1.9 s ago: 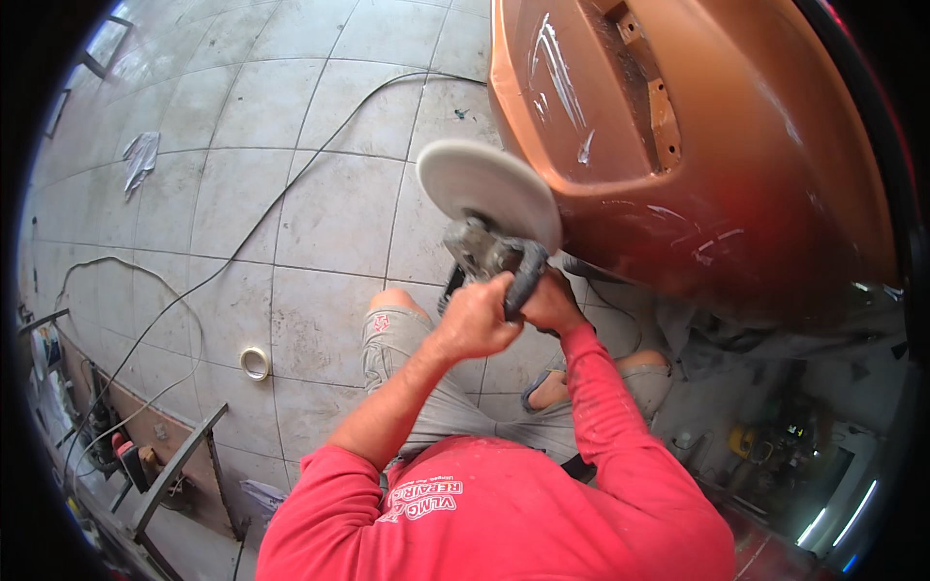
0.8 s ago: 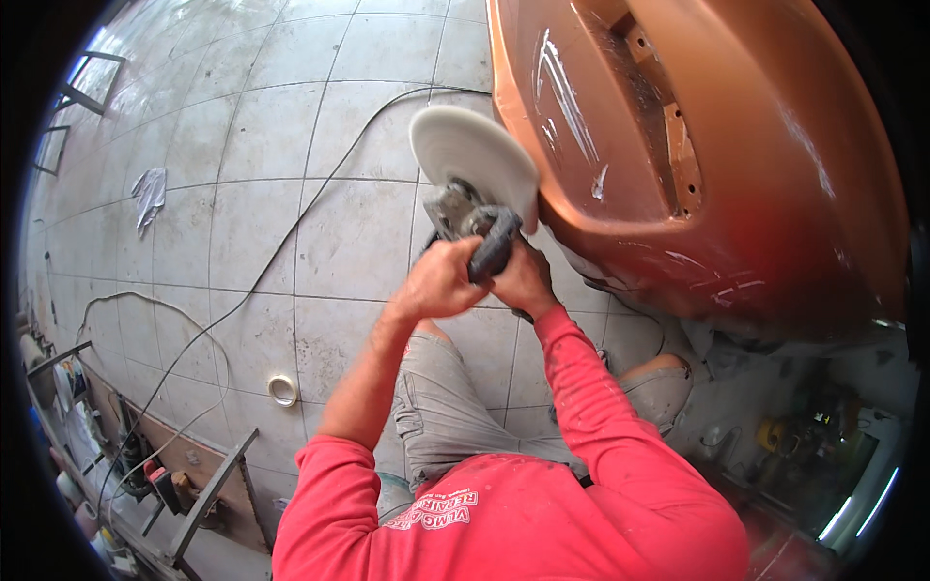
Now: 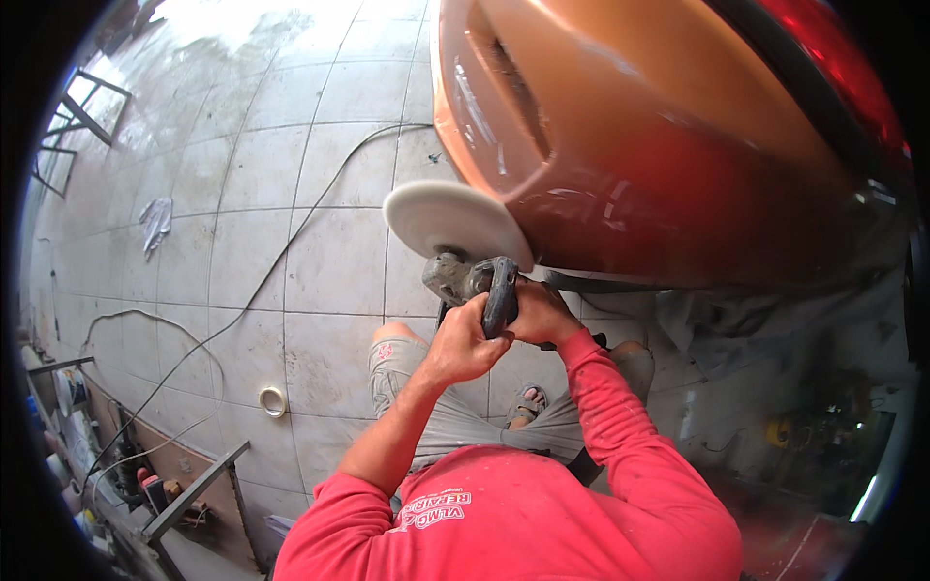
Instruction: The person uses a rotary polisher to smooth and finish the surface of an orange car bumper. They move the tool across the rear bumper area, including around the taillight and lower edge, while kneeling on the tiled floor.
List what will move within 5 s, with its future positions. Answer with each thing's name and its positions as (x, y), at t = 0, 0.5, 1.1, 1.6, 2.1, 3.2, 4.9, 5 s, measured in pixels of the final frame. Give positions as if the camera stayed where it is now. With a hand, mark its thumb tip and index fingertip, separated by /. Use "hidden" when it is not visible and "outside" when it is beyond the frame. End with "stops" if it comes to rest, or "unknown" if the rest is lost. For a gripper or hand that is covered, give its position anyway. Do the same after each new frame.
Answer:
rotary polisher with white pad: (456, 270) (499, 292) (565, 307) (586, 298) (559, 303) (590, 295) (502, 283) (506, 273)
left hand: (505, 336)/(498, 314) (592, 377)/(578, 355) (599, 386)/(598, 382) (619, 391)/(608, 384) (593, 387)/(587, 376) (607, 407)/(608, 398) (523, 378)/(524, 355) (523, 376)/(528, 350)
right hand: (491, 332)/(492, 287) (521, 343)/(538, 310) (602, 355)/(616, 296) (613, 373)/(606, 307) (596, 372)/(583, 309) (617, 386)/(613, 326) (558, 383)/(559, 310) (562, 381)/(563, 305)

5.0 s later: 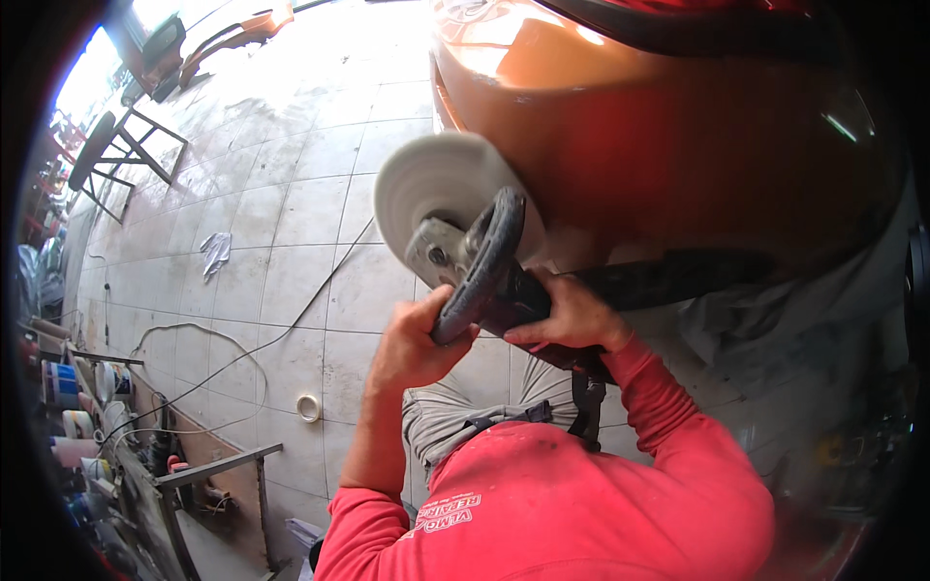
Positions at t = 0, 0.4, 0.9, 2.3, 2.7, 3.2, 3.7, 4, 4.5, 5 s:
rotary polisher with white pad: (452, 248) (481, 260) (579, 239) (492, 288) (520, 280) (527, 280) (467, 282) (491, 272) (564, 264) (494, 290)
left hand: (469, 329)/(468, 304) (517, 348)/(507, 336) (615, 366)/(627, 342) (537, 357)/(534, 336) (572, 366)/(565, 345) (563, 358)/(552, 338) (510, 304)/(492, 297) (563, 330)/(541, 312) (645, 352)/(625, 342) (556, 332)/(535, 322)
right hand: (510, 339)/(520, 283) (542, 352)/(542, 291) (602, 328)/(594, 273) (550, 349)/(543, 303) (581, 355)/(571, 306) (570, 342)/(571, 299) (515, 339)/(531, 304) (546, 347)/(555, 293) (598, 353)/(578, 293) (552, 349)/(539, 314)

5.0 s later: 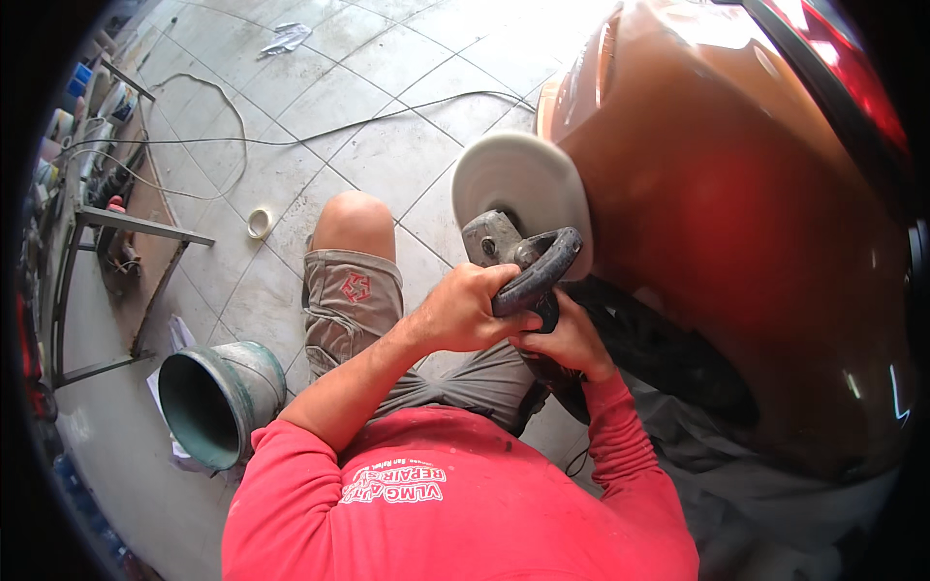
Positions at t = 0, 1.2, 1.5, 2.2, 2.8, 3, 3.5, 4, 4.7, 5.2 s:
rotary polisher with white pad: (503, 240) (485, 136) (494, 98) (519, 66) (544, 15) (530, 42) (544, 17) (543, 9) (552, 27) outside
left hand: (532, 327)/(519, 301) (459, 163)/(467, 150) (459, 127)/(459, 112) (485, 96)/(487, 80) (506, 29)/(513, 16) (489, 52)/(488, 35) (512, 33)/(519, 22) (511, 19)/(523, 10) (468, 16)/(477, 1) outside
right hand: (512, 339)/(524, 297) (435, 196)/(479, 199) (441, 167)/(497, 168) (459, 120)/(506, 124) (479, 56)/(522, 65) (465, 78)/(508, 80) (485, 59)/(520, 71) (467, 49)/(505, 65) (445, 76)/(509, 75) (483, 24)/(534, 41)

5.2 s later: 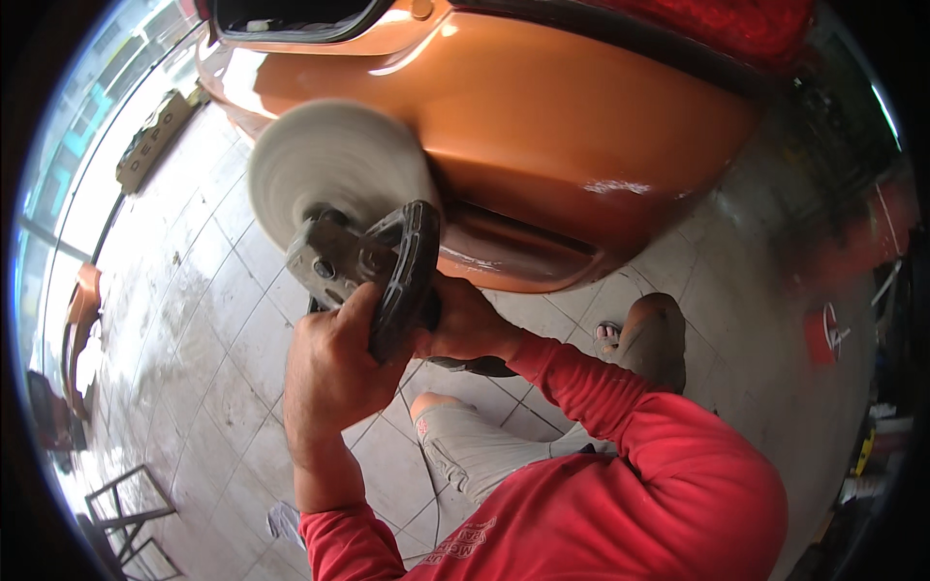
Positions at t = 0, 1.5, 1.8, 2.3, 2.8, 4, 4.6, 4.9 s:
rotary polisher with white pad: (346, 253) (612, 302) (588, 322) (685, 240) (685, 254) (401, 281) (514, 310) (389, 258)
left hand: (420, 340)/(394, 313) (697, 400)/(687, 407) (698, 407)/(681, 417) (777, 360)/(757, 355) (798, 365)/(761, 363) (393, 419)/(383, 380) (521, 447)/(496, 420) (370, 388)/(360, 354)
right hand: (399, 356)/(398, 290) (604, 375)/(573, 329) (594, 384)/(559, 342) (627, 357)/(601, 322) (596, 354)/(562, 324) (452, 381)/(441, 329) (486, 388)/(484, 338) (417, 344)/(414, 294)

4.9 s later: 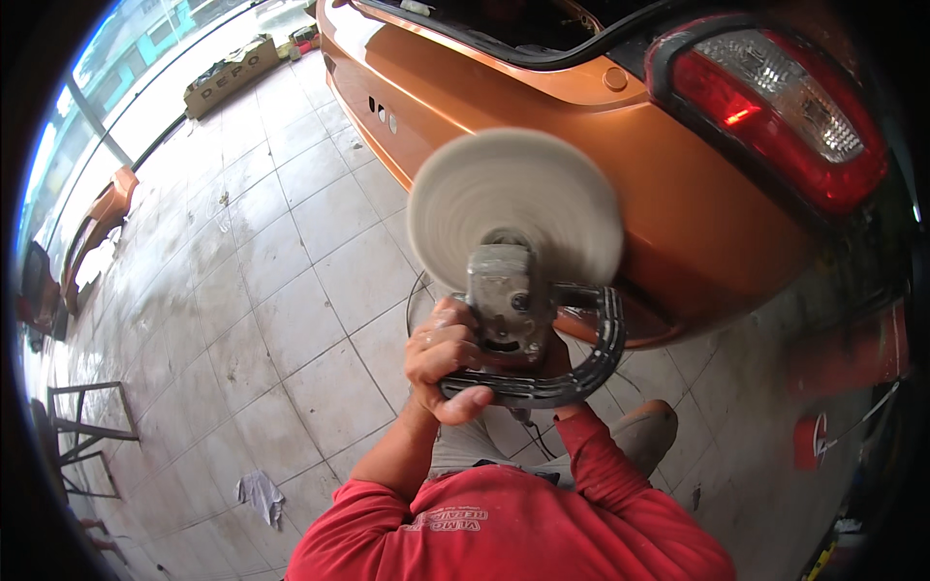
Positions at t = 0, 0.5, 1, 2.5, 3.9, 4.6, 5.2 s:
rotary polisher with white pad: (509, 286) (403, 221) (483, 304) (520, 363) (547, 362) (520, 331) (438, 275)
left hand: (493, 398)/(474, 365) (365, 299)/(373, 284) (512, 397)/(473, 374) (533, 381)/(524, 374) (561, 439)/(545, 425) (511, 419)/(508, 405) (432, 349)/(427, 340)
right hand: (497, 366)/(503, 321) (420, 306)/(433, 253) (512, 382)/(511, 330) (552, 394)/(550, 393) (585, 443)/(586, 389) (541, 399)/(546, 346) (443, 340)/(463, 289)

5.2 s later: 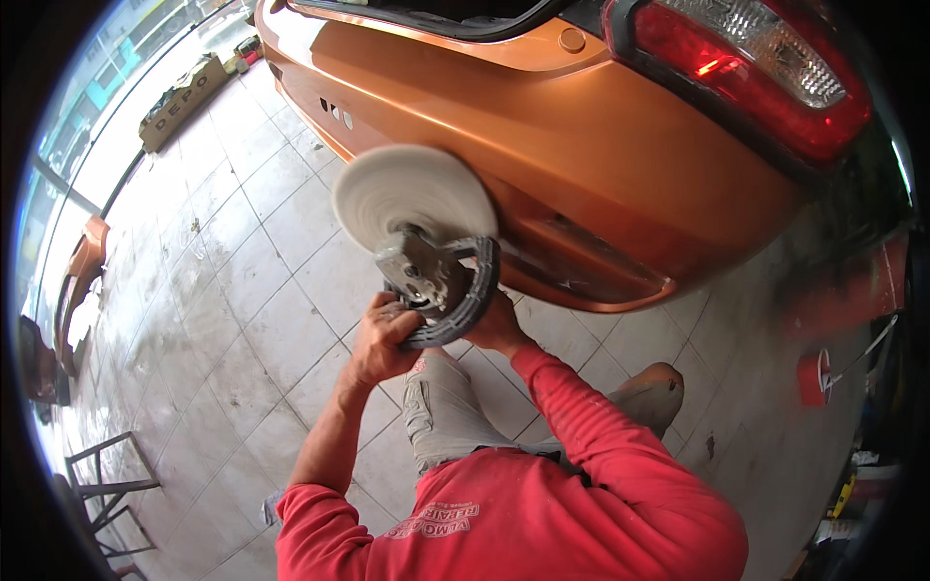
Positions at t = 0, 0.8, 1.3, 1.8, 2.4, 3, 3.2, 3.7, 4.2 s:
rotary polisher with white pad: (418, 261) (519, 320) (530, 332) (540, 334) (534, 332) (479, 315) (486, 323) (474, 321) (473, 325)
left hand: (424, 338)/(418, 330) (546, 403)/(560, 384) (561, 414)/(565, 406) (565, 410)/(567, 398) (561, 406)/(567, 387) (502, 381)/(511, 361) (504, 383)/(513, 365) (496, 381)/(498, 377) (492, 392)/(501, 375)
right hand: (435, 327)/(447, 271) (491, 363)/(509, 342) (501, 378)/(520, 358) (515, 379)/(536, 360) (514, 375)/(535, 354) (460, 341)/(477, 314) (457, 349)/(473, 321) (446, 348)/(463, 317) (448, 349)/(462, 316)

